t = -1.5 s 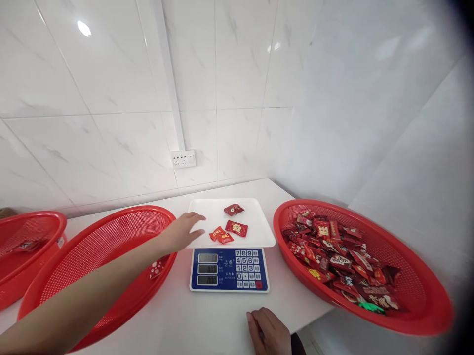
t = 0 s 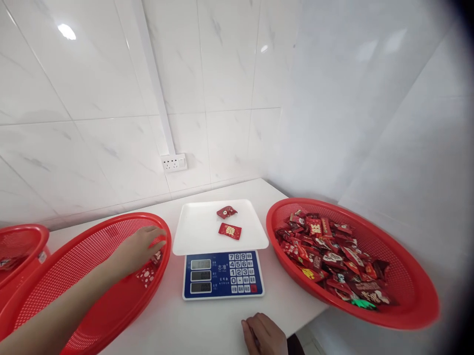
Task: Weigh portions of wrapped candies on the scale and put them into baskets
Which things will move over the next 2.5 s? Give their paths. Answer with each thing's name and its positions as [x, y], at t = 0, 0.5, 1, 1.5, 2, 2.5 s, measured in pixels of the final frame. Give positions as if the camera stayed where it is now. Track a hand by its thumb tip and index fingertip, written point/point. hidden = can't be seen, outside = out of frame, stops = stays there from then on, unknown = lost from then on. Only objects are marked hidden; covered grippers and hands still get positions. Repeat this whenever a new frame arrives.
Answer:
red candy packet with gold label: [230, 231] [230, 231] [234, 227] [234, 217] [229, 215] [229, 215]
left hand: [167, 239]/[170, 238] [228, 241]/[239, 233] [228, 234]/[237, 225] [231, 221]/[237, 211] [231, 215]/[230, 209] [233, 216]/[232, 210]

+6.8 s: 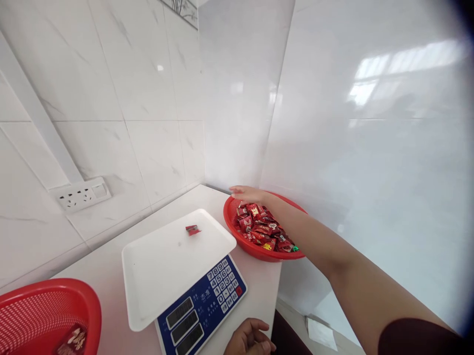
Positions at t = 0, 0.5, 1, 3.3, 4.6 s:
red candy packet with gold character: hidden hidden [225, 218] [199, 251] [199, 251]
right hand: [242, 205]/[237, 197] [246, 211]/[246, 208] [223, 212]/[225, 207] unknown

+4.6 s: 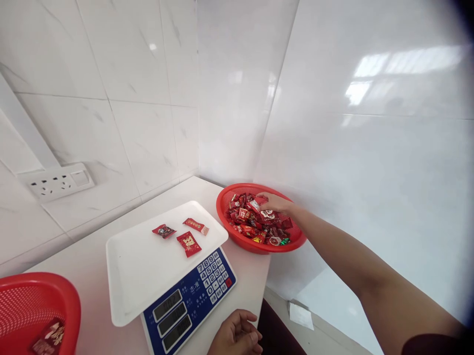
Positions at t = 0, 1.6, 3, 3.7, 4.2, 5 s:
red snack packet with black lettering: hidden hidden [255, 196] [210, 226] [150, 276] [150, 276]
plain red snack packet: hidden hidden [263, 195] [217, 214] [206, 225] [263, 233]
left hand: [260, 332]/[256, 322] [261, 333]/[256, 323] [261, 335]/[256, 322] [262, 341]/[255, 325] [258, 343]/[256, 325] [260, 335]/[256, 324]

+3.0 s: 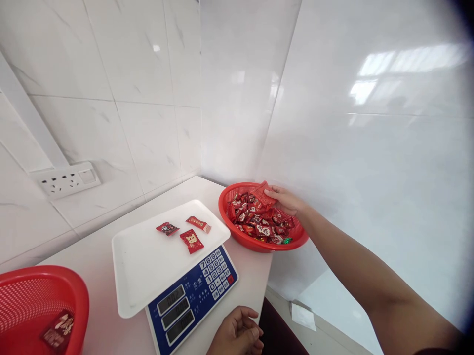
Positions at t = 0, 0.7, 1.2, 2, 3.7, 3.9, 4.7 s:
red snack packet with black lettering: [257, 195] [212, 224] [155, 272] stops
plain red snack packet: [266, 194] [220, 211] [209, 222] [265, 232] hidden hidden hidden
right hand: [263, 192]/[262, 191] [219, 212]/[215, 206] [210, 217]/[206, 211] [266, 242]/[258, 221] unknown

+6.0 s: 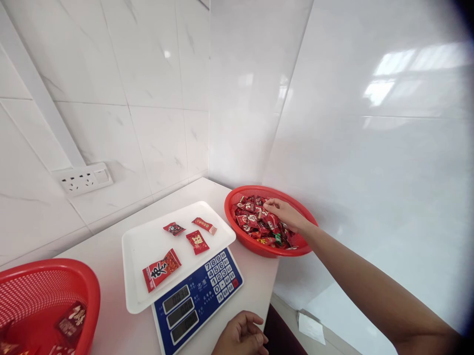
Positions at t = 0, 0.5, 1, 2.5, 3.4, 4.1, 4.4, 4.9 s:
red snack packet with black lettering: [267, 213] [256, 277] [249, 311] [179, 241] stops
left hand: [267, 335]/[262, 325] [244, 312]/[260, 318] [242, 310]/[243, 317] [269, 347]/[261, 339] outside unknown
right hand: [264, 205]/[265, 208] [249, 276]/[245, 272] [249, 308]/[242, 302] [248, 291]/[248, 298] [254, 312]/[252, 316] stops

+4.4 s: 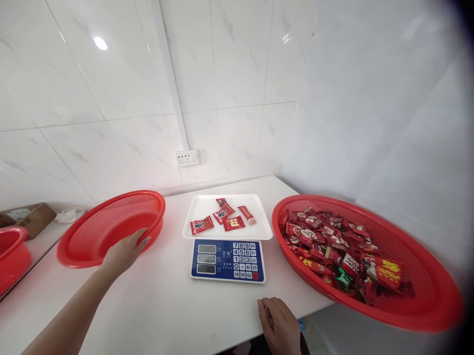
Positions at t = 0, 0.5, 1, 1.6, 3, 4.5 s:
red snack packet with black lettering: [201, 225] [201, 225] [205, 221] [175, 203] [160, 220] [160, 220]
red snack packet with black lettering: [222, 214] [222, 214] [222, 214] [222, 214] [155, 206] [140, 233]
red plastic basket: [98, 227] [132, 216] stops

